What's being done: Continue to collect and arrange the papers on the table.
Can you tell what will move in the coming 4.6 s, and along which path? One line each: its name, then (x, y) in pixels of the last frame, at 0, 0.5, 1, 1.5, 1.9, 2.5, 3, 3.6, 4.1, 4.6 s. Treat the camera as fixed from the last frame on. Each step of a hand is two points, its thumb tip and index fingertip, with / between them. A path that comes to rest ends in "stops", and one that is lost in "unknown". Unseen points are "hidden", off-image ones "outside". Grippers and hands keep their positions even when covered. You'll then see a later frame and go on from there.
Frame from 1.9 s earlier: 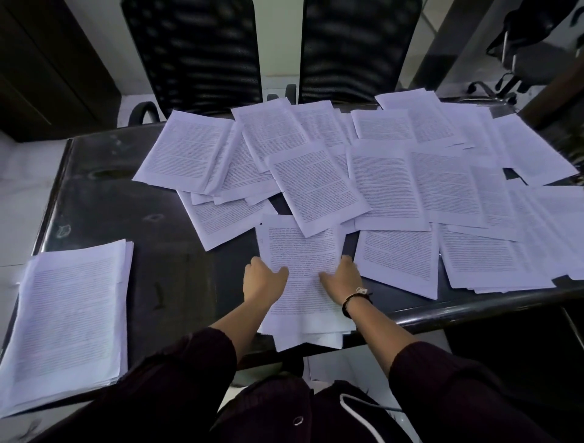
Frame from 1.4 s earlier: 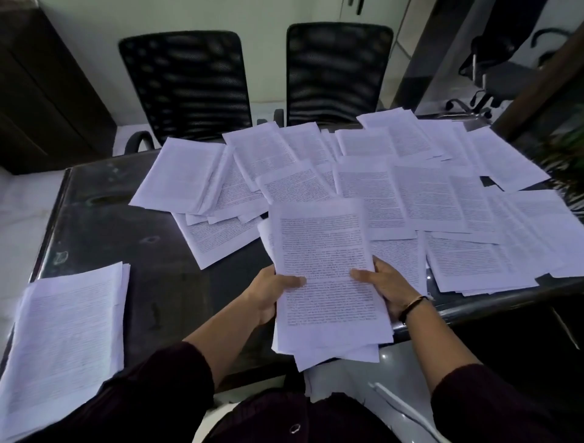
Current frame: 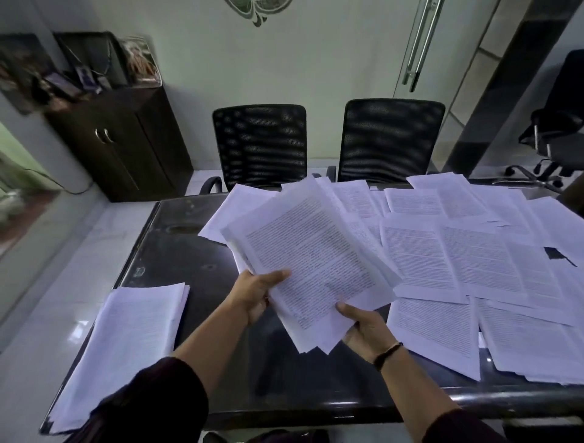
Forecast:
bunch of printed white sheets: (308, 260) (285, 299) (195, 340) (136, 351) (119, 316) stops
bunch of printed white sheets: (235, 208) (235, 208) (235, 208) (235, 208) (235, 208) (248, 216) (259, 214) (264, 217) (249, 218) (250, 229)
left hand: (290, 277)/(286, 269) (261, 271)/(237, 269) (140, 316)/(146, 299) (86, 325)/(85, 312) (169, 267)/(175, 255) (224, 221)/(205, 222) (252, 224)/(231, 223) (258, 227)/(242, 226) (243, 232)/(241, 229) (244, 238)/(242, 235)
right hand: (337, 307)/(334, 288) (291, 263)/(304, 250) (209, 294)/(220, 289) (169, 303)/(188, 287) (231, 256)/(245, 247) (288, 230)/(296, 224) (290, 221)/(307, 217) (289, 229)/(306, 223) (301, 221)/(309, 224) (270, 232)/(275, 227)

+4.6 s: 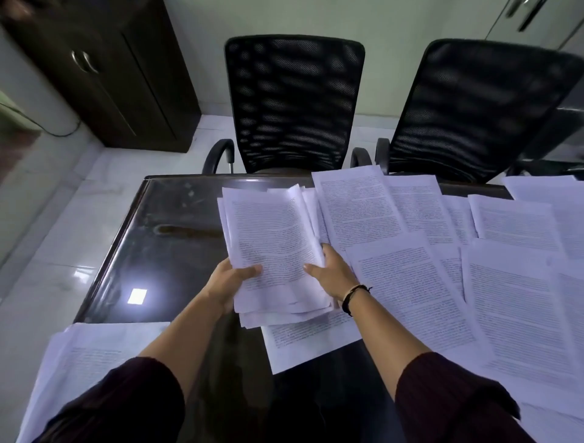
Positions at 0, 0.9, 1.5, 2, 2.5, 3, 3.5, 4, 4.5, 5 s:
bunch of printed white sheets: (274, 251) (245, 265) (259, 326) (240, 369) (263, 326) (254, 334) (201, 251) (163, 310) (12, 386) (74, 434)
left hand: (264, 270)/(261, 259) (221, 289)/(224, 269) (217, 337)/(220, 333) (264, 284)/(267, 250) (222, 310)/(212, 310) (226, 320)/(211, 323) (159, 291)/(164, 264) outside outside (14, 431)/(23, 397)
right hand: (304, 263)/(310, 250) (282, 268)/(287, 254) (307, 312)/(317, 327) (280, 268)/(276, 259) (289, 320)/(293, 313) (271, 324)/(292, 306) (286, 348)/(279, 321) (180, 418)/(215, 347) outside/(78, 423) (106, 441)/(126, 426)

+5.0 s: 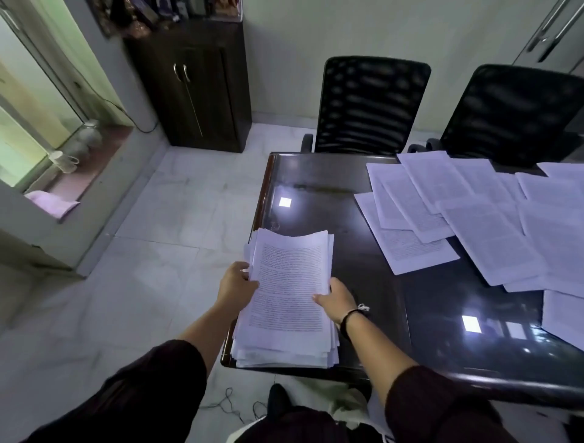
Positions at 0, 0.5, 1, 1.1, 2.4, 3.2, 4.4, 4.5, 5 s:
bunch of printed white sheets: (287, 294) (298, 250) stops
bunch of printed white sheets: (401, 219) (401, 219) (404, 215) (404, 215) (391, 206) (383, 154) (413, 175) (410, 172) (380, 210)
left hand: (255, 286)/(251, 271) (327, 252)/(316, 241) (379, 218)/(363, 220) (382, 212)/(380, 219) (392, 201)/(383, 199) (414, 165)/(409, 157) (411, 145)/(393, 144) (425, 153)/(398, 162) (421, 199)/(410, 192)
right hand: (311, 297)/(318, 292) (385, 257)/(390, 258) (429, 229)/(440, 225) (421, 238)/(437, 224) (431, 193)/(433, 191) (462, 196)/(441, 198) (478, 189)/(464, 184) (479, 187)/(457, 184) (450, 181)/(442, 166)

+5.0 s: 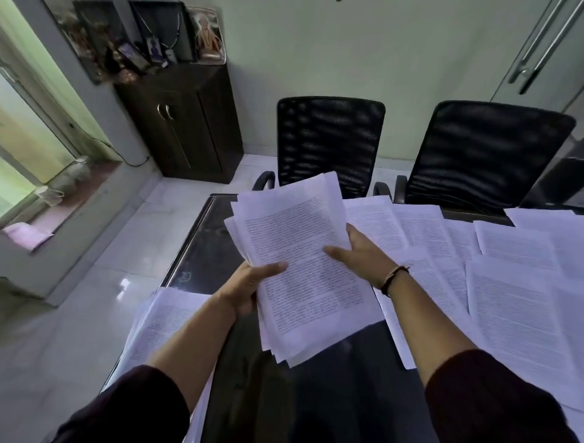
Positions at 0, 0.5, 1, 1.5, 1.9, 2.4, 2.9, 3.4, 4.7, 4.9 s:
bunch of printed white sheets: (301, 263) (246, 310) (211, 357) (164, 321) stops
bunch of printed white sheets: (411, 251) (411, 251) (411, 251) (411, 251) (393, 260) (387, 269) (388, 248) (380, 251) (375, 217) (381, 205)
left hand: (285, 270)/(289, 256) (174, 295)/(170, 288) (132, 343)/(132, 322) (251, 284)/(248, 277) (344, 263)/(331, 264) (369, 248)/(353, 248) (386, 217)/(384, 215) (357, 235)/(347, 238) (383, 220)/(381, 211) (388, 212)/(386, 198)
right hand: (324, 247)/(327, 228) (235, 295)/(246, 299) (186, 365)/(204, 349) (306, 324)/(327, 311) (405, 290)/(435, 283) (420, 277)/(428, 278) (420, 191)/(430, 178) (411, 236)/(424, 236) (418, 215)/(417, 209) (415, 201)/(417, 194)

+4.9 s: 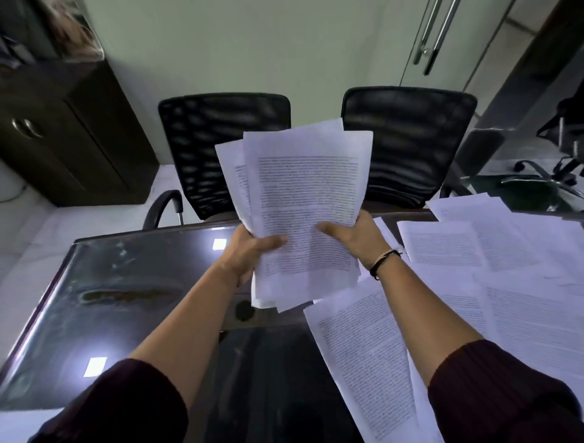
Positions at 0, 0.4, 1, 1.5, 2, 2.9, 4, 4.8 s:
bunch of printed white sheets: (301, 215) (308, 199) (335, 233) (297, 245) (288, 320) outside (56, 421) (56, 421)
bunch of printed white sheets: (365, 361) (365, 361) (365, 361) (365, 361) (365, 361) (365, 361) (365, 361) (421, 368)
left hand: (288, 245)/(285, 223) (290, 247)/(289, 224) (267, 199)/(268, 141) (261, 305)/(261, 279) (238, 383)/(241, 360) outside (331, 429)/(315, 407) (372, 322)/(346, 321)
right hand: (319, 224)/(323, 212) (319, 284)/(320, 262) (374, 292)/(364, 274) (406, 293)/(425, 256) (326, 324)/(328, 311) outside (477, 439)/(488, 429) (466, 352)/(475, 353)

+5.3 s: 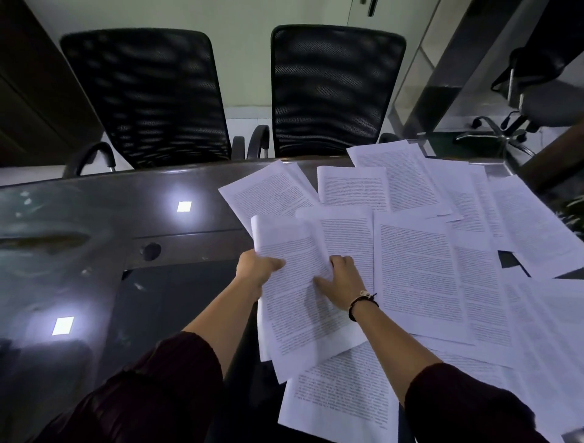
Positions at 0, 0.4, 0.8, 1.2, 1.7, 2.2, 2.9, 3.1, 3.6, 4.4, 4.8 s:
bunch of printed white sheets: (306, 292) (309, 299) (334, 304) (301, 288) (268, 295) (267, 304) (281, 299) (279, 296) (244, 261) stops
printed white sheet: (347, 242) (343, 237) (340, 236) (310, 265) (339, 229) (309, 285) (290, 293) (286, 290) (245, 259) hidden hidden
printed white sheet: (301, 181) (301, 181) (301, 181) (301, 181) (301, 181) (301, 181) (303, 201) (305, 210) (289, 174) (296, 217) (275, 158)
left hand: (284, 266)/(276, 260) (285, 268)/(279, 261) (319, 272)/(314, 265) (282, 264)/(278, 259) (236, 269)/(237, 268) (211, 251)/(237, 260) (243, 282)/(240, 273) (236, 282)/(238, 274) (198, 262)/(205, 255) (217, 260)/(209, 246) (215, 260)/(208, 246)
right hand: (315, 278)/(328, 276) (328, 258)/(340, 255) (335, 256)/(348, 263) (334, 254)/(341, 246) (369, 219)/(374, 223) (269, 228)/(277, 239) (313, 219)/(338, 205) (314, 219)/(330, 209) (315, 202)/(319, 215) (286, 205)/(299, 192) (276, 153)/(272, 143)

